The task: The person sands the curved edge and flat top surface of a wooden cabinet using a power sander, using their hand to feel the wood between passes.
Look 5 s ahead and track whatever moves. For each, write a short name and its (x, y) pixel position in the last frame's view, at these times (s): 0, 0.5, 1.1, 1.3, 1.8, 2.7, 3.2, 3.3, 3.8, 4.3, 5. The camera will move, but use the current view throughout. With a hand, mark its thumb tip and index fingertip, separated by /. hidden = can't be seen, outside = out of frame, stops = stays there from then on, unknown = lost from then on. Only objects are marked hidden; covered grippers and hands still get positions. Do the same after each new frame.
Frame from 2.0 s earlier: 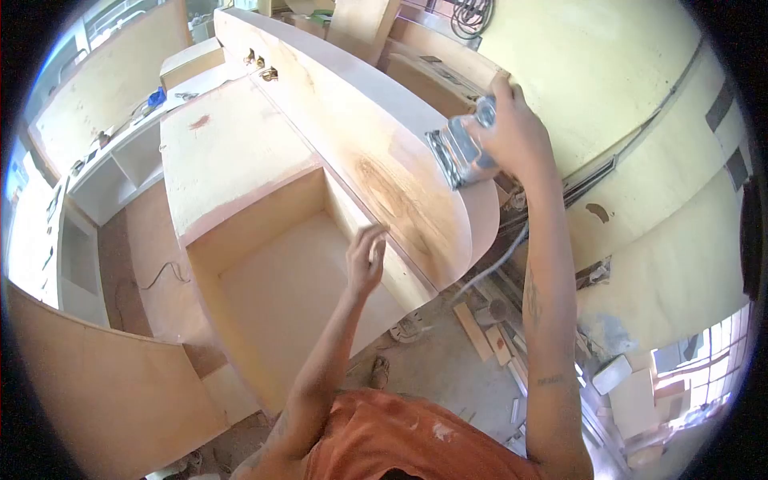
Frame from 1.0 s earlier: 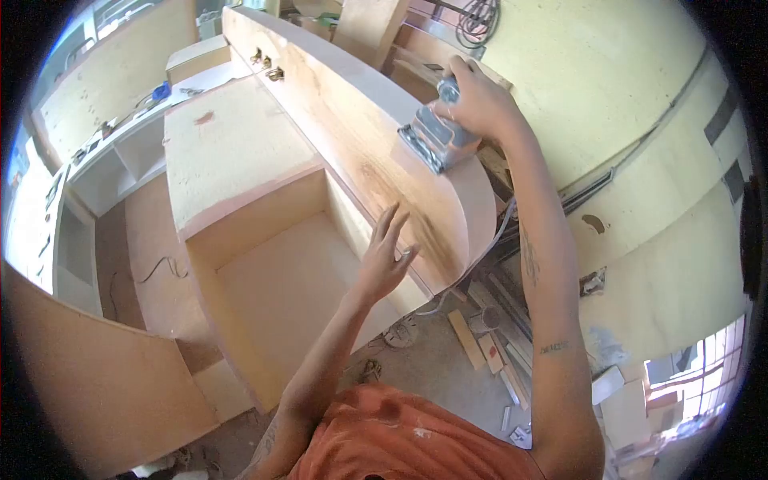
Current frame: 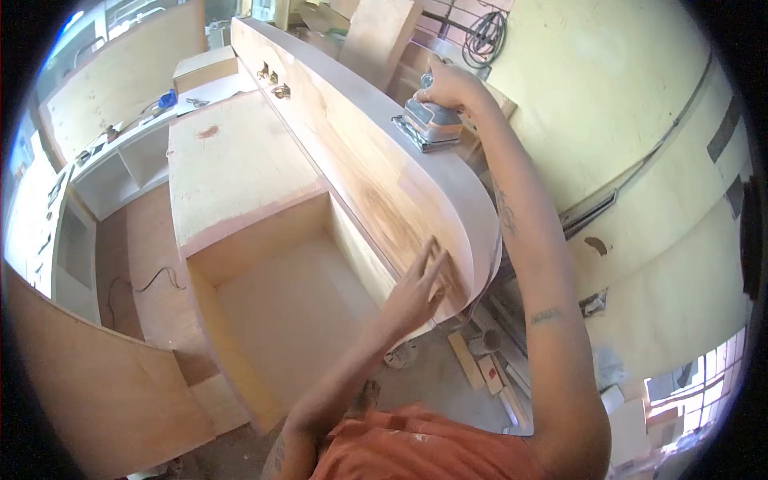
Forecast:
grey and orange corded power sander: (430, 120) (430, 128) (512, 245) (512, 243) (439, 140) (478, 208) (498, 292) (504, 280) (452, 145) (447, 145) (507, 286)
left hand: (444, 293)/(445, 248) (450, 301)/(462, 260) (452, 310)/(439, 257) (450, 314)/(439, 258) (444, 312)/(442, 261) (405, 187)/(425, 181) (427, 194)/(465, 187) (401, 173)/(440, 157) (376, 231)/(387, 200) (451, 284)/(482, 270) (435, 242)/(461, 208)
right hand: (418, 98)/(431, 62) (421, 107)/(432, 70) (520, 246)/(548, 223) (523, 239)/(550, 218) (432, 114)/(443, 77) (490, 195)/(514, 162) (509, 299)/(539, 288) (514, 279)/(546, 266) (444, 113)/(458, 81) (442, 121)/(454, 88) (514, 292)/(543, 283)

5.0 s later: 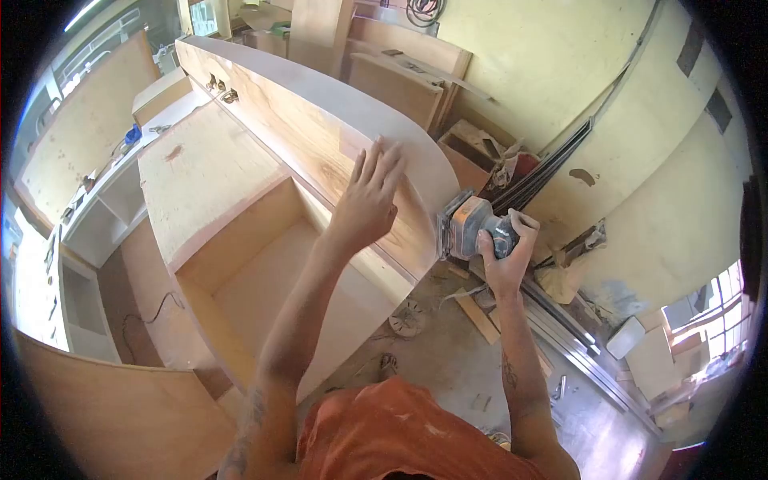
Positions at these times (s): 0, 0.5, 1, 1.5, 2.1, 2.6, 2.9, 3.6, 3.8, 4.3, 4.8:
grey and orange corded power sander: (473, 228) (420, 129) (350, 75) (417, 136) (418, 112) (359, 68) (333, 62) (329, 86) (319, 77) (296, 55) (273, 54)
left hand: (386, 198)/(403, 158) (423, 334)/(436, 307) (376, 381)/(380, 372) (294, 438)/(298, 435) (299, 450)/(305, 449) (276, 476)/(277, 472) (227, 451)/(231, 447) (186, 285)/(187, 276) (181, 250)/(184, 242) (207, 199)/(210, 190) (207, 200)/(210, 189)
right hand: (482, 232)/(512, 217) (421, 101)/(443, 72) (330, 55)/(339, 30) (416, 112)/(439, 79) (408, 80)/(427, 54) (339, 45)/(343, 20) (310, 36)/(320, 10) (323, 57)/(334, 37) (310, 53)/(325, 34) (292, 40)/(306, 22) (265, 41)/(278, 22)

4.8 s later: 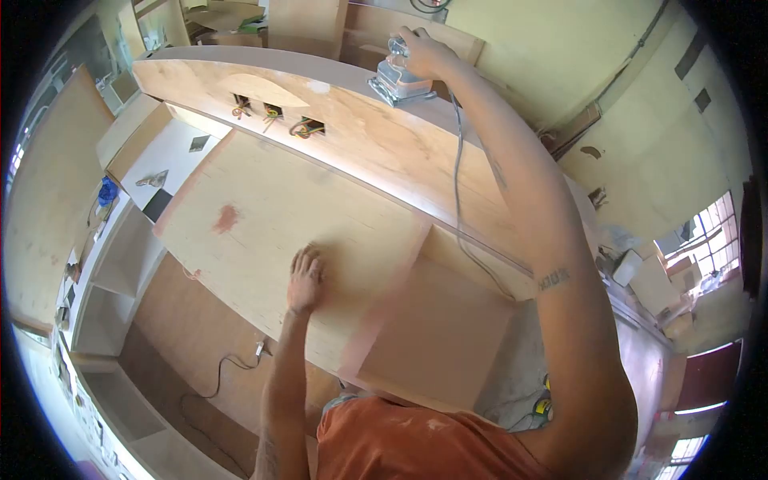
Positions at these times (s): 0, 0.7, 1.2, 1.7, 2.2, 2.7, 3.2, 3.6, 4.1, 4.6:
grey and orange corded power sander: (400, 78) (498, 117) (390, 68) (441, 93) (535, 143) (440, 95) (387, 84) (481, 128) (494, 127) (394, 80)
right hand: (390, 59)/(394, 33) (495, 98)/(508, 76) (380, 51)/(387, 23) (436, 79)/(437, 46) (535, 130)/(542, 100) (436, 79)/(447, 47) (381, 69)/(381, 37) (482, 116)/(483, 80) (495, 111)/(507, 82) (385, 66)/(394, 30)

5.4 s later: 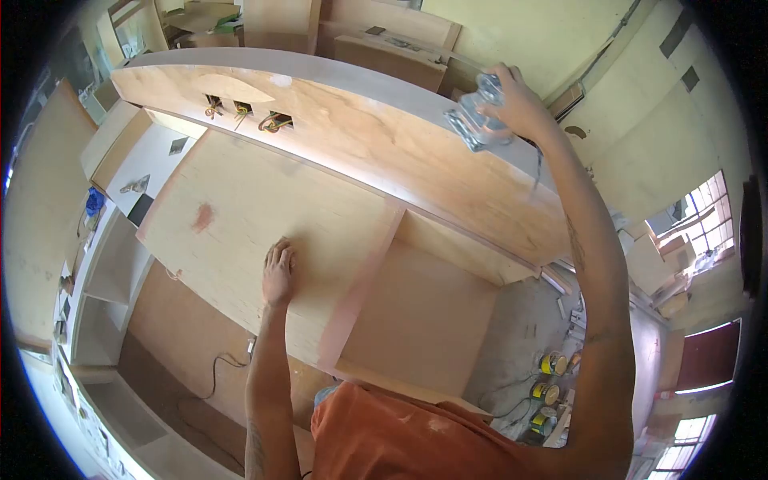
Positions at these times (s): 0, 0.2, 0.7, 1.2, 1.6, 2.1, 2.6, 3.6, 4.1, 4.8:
grey and orange corded power sander: (480, 118) (485, 113) (380, 68) (345, 73) (445, 107) (455, 100) (345, 71) (501, 127) (408, 76) (386, 79)
right hand: (480, 107)/(485, 73) (483, 102)/(493, 68) (372, 58)/(380, 20) (337, 64)/(335, 26) (445, 100)/(446, 60) (450, 84)/(466, 50) (336, 55)/(342, 19) (504, 116)/(513, 83) (401, 61)/(410, 24) (382, 69)/(377, 33)

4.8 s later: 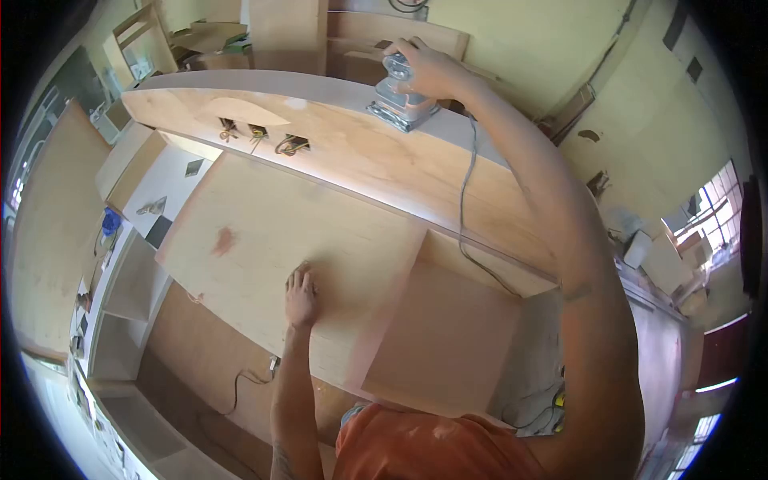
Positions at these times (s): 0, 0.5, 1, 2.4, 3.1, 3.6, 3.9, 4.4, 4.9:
grey and orange corded power sander: (402, 100) (540, 145) (440, 96) (548, 147) (379, 82) (449, 106) (538, 145) (518, 131) (391, 83)
right hand: (397, 89)/(389, 52) (542, 137)/(548, 101) (435, 80)/(439, 44) (548, 136)/(562, 101) (368, 69)/(371, 36) (445, 92)/(445, 59) (538, 132)/(544, 100) (514, 109)/(532, 78) (381, 63)/(386, 30)

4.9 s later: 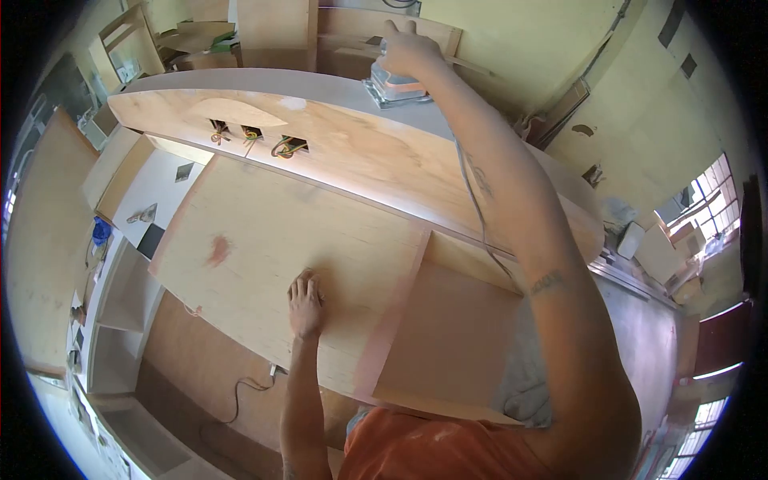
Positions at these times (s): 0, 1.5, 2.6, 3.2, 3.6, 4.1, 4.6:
grey and orange corded power sander: (395, 82) (469, 115) (496, 141) (532, 144) (447, 101) (381, 88) (507, 141)
left hand: (318, 293)/(315, 276) (317, 294)/(315, 276) (316, 289)/(318, 277) (317, 292)/(315, 276) (318, 293)/(316, 277) (319, 295)/(317, 279) (397, 187)/(399, 160)
right hand: (385, 60)/(390, 25) (460, 95)/(468, 62) (491, 123)/(494, 88) (531, 125)/(545, 92) (440, 80)/(447, 46) (369, 71)/(366, 38) (507, 124)/(509, 89)

